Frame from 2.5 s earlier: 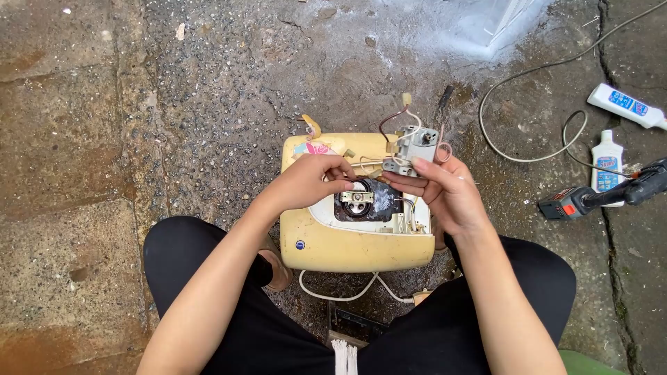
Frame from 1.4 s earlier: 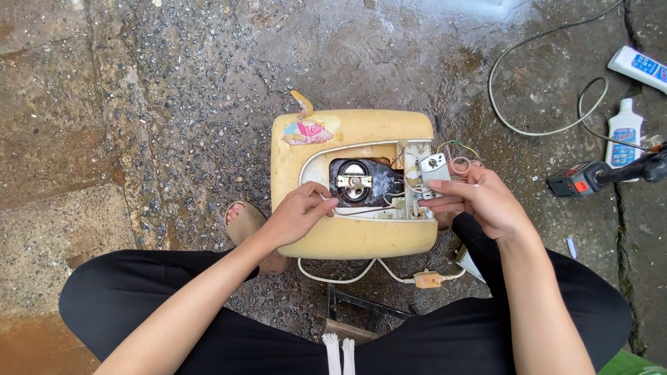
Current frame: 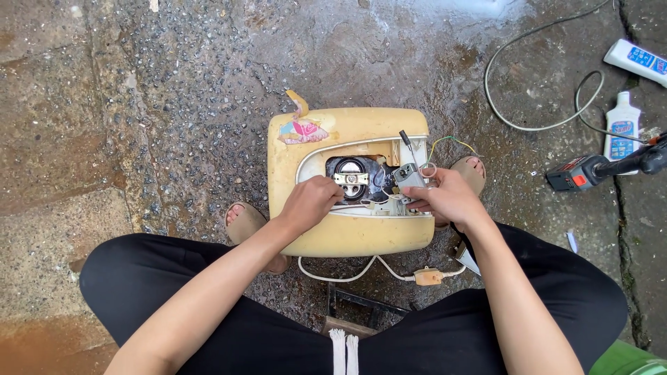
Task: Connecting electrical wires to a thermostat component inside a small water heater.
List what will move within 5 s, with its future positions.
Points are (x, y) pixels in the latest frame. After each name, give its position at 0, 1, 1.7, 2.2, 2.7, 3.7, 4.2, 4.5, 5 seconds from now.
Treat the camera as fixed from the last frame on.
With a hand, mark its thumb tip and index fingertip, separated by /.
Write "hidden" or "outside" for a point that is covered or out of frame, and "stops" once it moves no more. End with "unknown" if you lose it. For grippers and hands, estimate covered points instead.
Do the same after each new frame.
grey thermostat with copper probe: (407, 180) (408, 174) (384, 179) (381, 180) stops
white and brown wires with spade connectors: (356, 205) (371, 193) (358, 194) (356, 193) (353, 190) (352, 188) (356, 190) (357, 185) (353, 181)
left hand: (338, 197)/(338, 196) (339, 201)/(337, 199) (348, 195)/(352, 168) (342, 196)/(351, 170) (340, 184)/(349, 164) (361, 161)/(362, 150) (359, 165)/(364, 157) (358, 166)/(365, 161) (350, 164)/(355, 159)
right hand: (408, 193)/(419, 180) (406, 188)/(412, 179) (386, 185)/(395, 183) (378, 188)/(386, 186) (379, 190)/(389, 187) (378, 194)/(386, 188) (380, 190)/(385, 183) stops

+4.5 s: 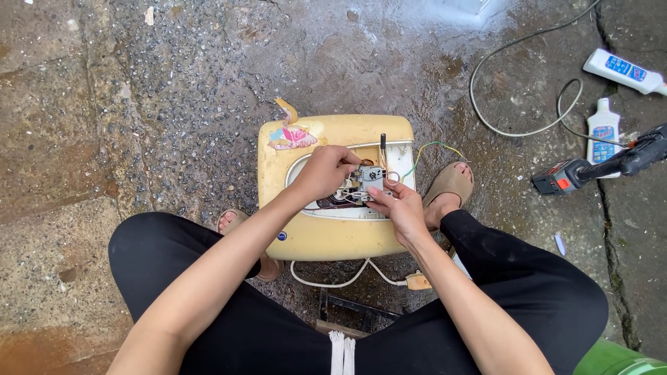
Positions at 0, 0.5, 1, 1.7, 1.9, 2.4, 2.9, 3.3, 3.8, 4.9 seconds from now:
grey thermostat with copper probe: (371, 180) (371, 180) (377, 172) (386, 161) (390, 156) (388, 149) (375, 159) (380, 165) (380, 160) (373, 162)
white and brown wires with spade connectors: (350, 187) (346, 183) (348, 169) (348, 160) (347, 157) (354, 146) (349, 140) (350, 144) (354, 144) (338, 154)
left hand: (351, 169)/(357, 164) (343, 168)/(348, 162) (343, 151)/(346, 145) (329, 131)/(333, 124) (329, 128)/(333, 120) (347, 139)/(353, 130) (349, 145)/(353, 139) (349, 149)/(353, 141) (357, 170)/(348, 152) (333, 142)/(344, 123)
right hand: (370, 190)/(377, 184) (371, 187)/(376, 182) (377, 179)/(379, 177) (381, 169)/(384, 168) (389, 165)/(390, 160) (394, 157)/(389, 153) (396, 158)/(378, 165) (400, 166)/(383, 167) (390, 165)/(381, 162) (376, 172)/(379, 162)

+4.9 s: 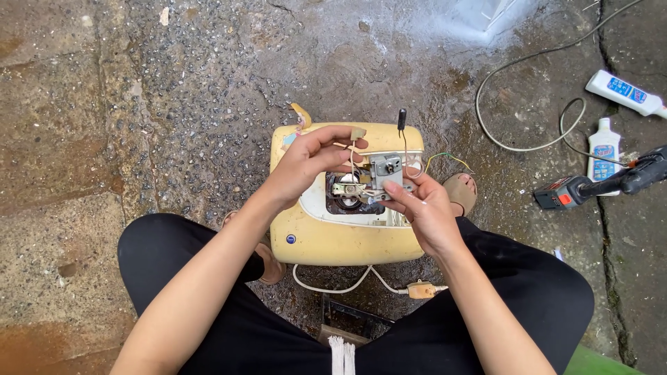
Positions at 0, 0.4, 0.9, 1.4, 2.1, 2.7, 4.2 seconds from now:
grey thermostat with copper probe: (386, 174) (385, 189) (384, 191) (392, 190) (400, 188) (401, 191) (393, 190)
white and brown wires with spade connectors: (352, 165) (358, 176) (355, 184) (360, 199) (364, 203) (355, 198) (348, 199)
left hand: (348, 153)/(359, 134) (357, 153)/(363, 145) (358, 157)/(362, 148) (367, 168)/(368, 167) (354, 190)/(354, 192) (344, 170)/(343, 166) (354, 172)/(360, 171)
right hand: (388, 184)/(391, 174) (373, 192)/(374, 180) (370, 196)/(369, 180) (389, 179)/(373, 180) (394, 187)/(388, 182) (377, 206)/(386, 182) (383, 183)/(385, 178)

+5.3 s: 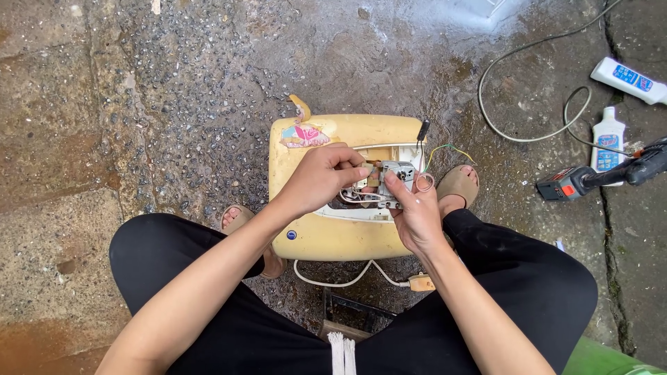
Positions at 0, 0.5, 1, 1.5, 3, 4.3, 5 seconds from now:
grey thermostat with copper probe: (396, 181) (393, 183) (395, 179) (393, 178) (397, 172) (420, 158) (407, 182)
white and brown wires with spade connectors: (350, 197) (349, 201) (350, 196) (349, 193) (355, 179) (372, 147) (351, 217)
left hand: (359, 178)/(362, 178) (356, 184)/(361, 180) (361, 178)/(366, 169) (367, 175)/(369, 159) (360, 139)/(378, 139) (353, 141)/(354, 135) (350, 196)/(361, 198)
right hand: (388, 173)/(387, 167) (378, 180)/(381, 167) (384, 178)/(389, 170) (415, 167)/(393, 167) (439, 150)/(393, 148) (468, 135)/(408, 133) (433, 149)/(384, 164)

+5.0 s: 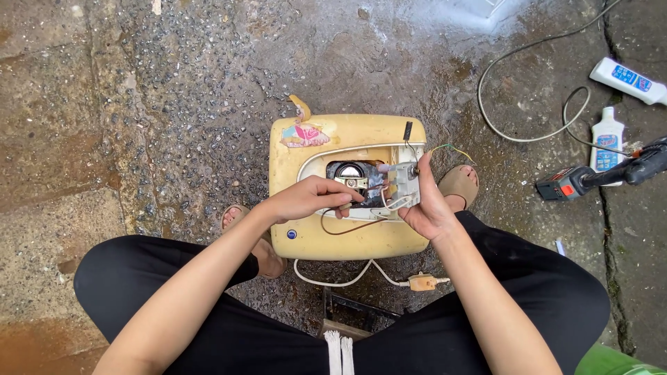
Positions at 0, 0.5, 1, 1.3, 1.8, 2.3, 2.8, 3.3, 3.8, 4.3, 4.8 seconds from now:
white and brown wires with spade connectors: (349, 219) (355, 191) (349, 204) (359, 202) (361, 198) (357, 197) (357, 200) (361, 200) (358, 203) (357, 201) (362, 195)
left hand: (347, 197)/(358, 199) (330, 203)/(338, 195) (332, 194)/(338, 187) (340, 204)/(343, 201) (338, 204)/(341, 204) (337, 202)/(339, 202) (333, 203)/(335, 202) (339, 204)/(343, 200) (339, 200)/(343, 202) (338, 201)/(338, 204) (319, 183)/(321, 182)
right hand: (431, 150)/(382, 164) (398, 161)/(400, 175) (384, 181)/(404, 168) (369, 216)/(373, 208) (364, 211)/(365, 205) (362, 212)/(365, 205) (365, 214)/(363, 201) (370, 204)/(374, 205) (368, 204)/(367, 207) (365, 207)/(364, 208) (398, 212)/(404, 163)

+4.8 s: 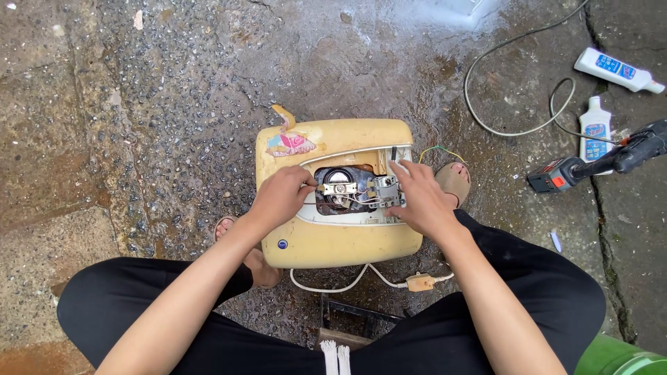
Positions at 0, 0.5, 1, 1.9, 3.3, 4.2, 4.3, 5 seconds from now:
grey thermostat with copper probe: (387, 190) (375, 191) (378, 190) (361, 194) (357, 194) stops
white and brown wires with spade connectors: (352, 199) (353, 206) (356, 205) (340, 213) (341, 211) (331, 207) stops
left hand: (309, 190)/(310, 189) (355, 187)/(357, 186) (366, 173)/(364, 183) (342, 184)/(342, 194) (337, 186)/(341, 193) (333, 192)/(336, 183) (329, 185)/(336, 180) (330, 190)/(333, 184)
right hand: (389, 214)/(392, 164) (372, 219)/(374, 178) (369, 212)/(380, 167) (362, 221)/(354, 175) (359, 220)/(350, 178) (355, 207)/(349, 167) (354, 206)/(350, 166) (347, 214)/(343, 170)

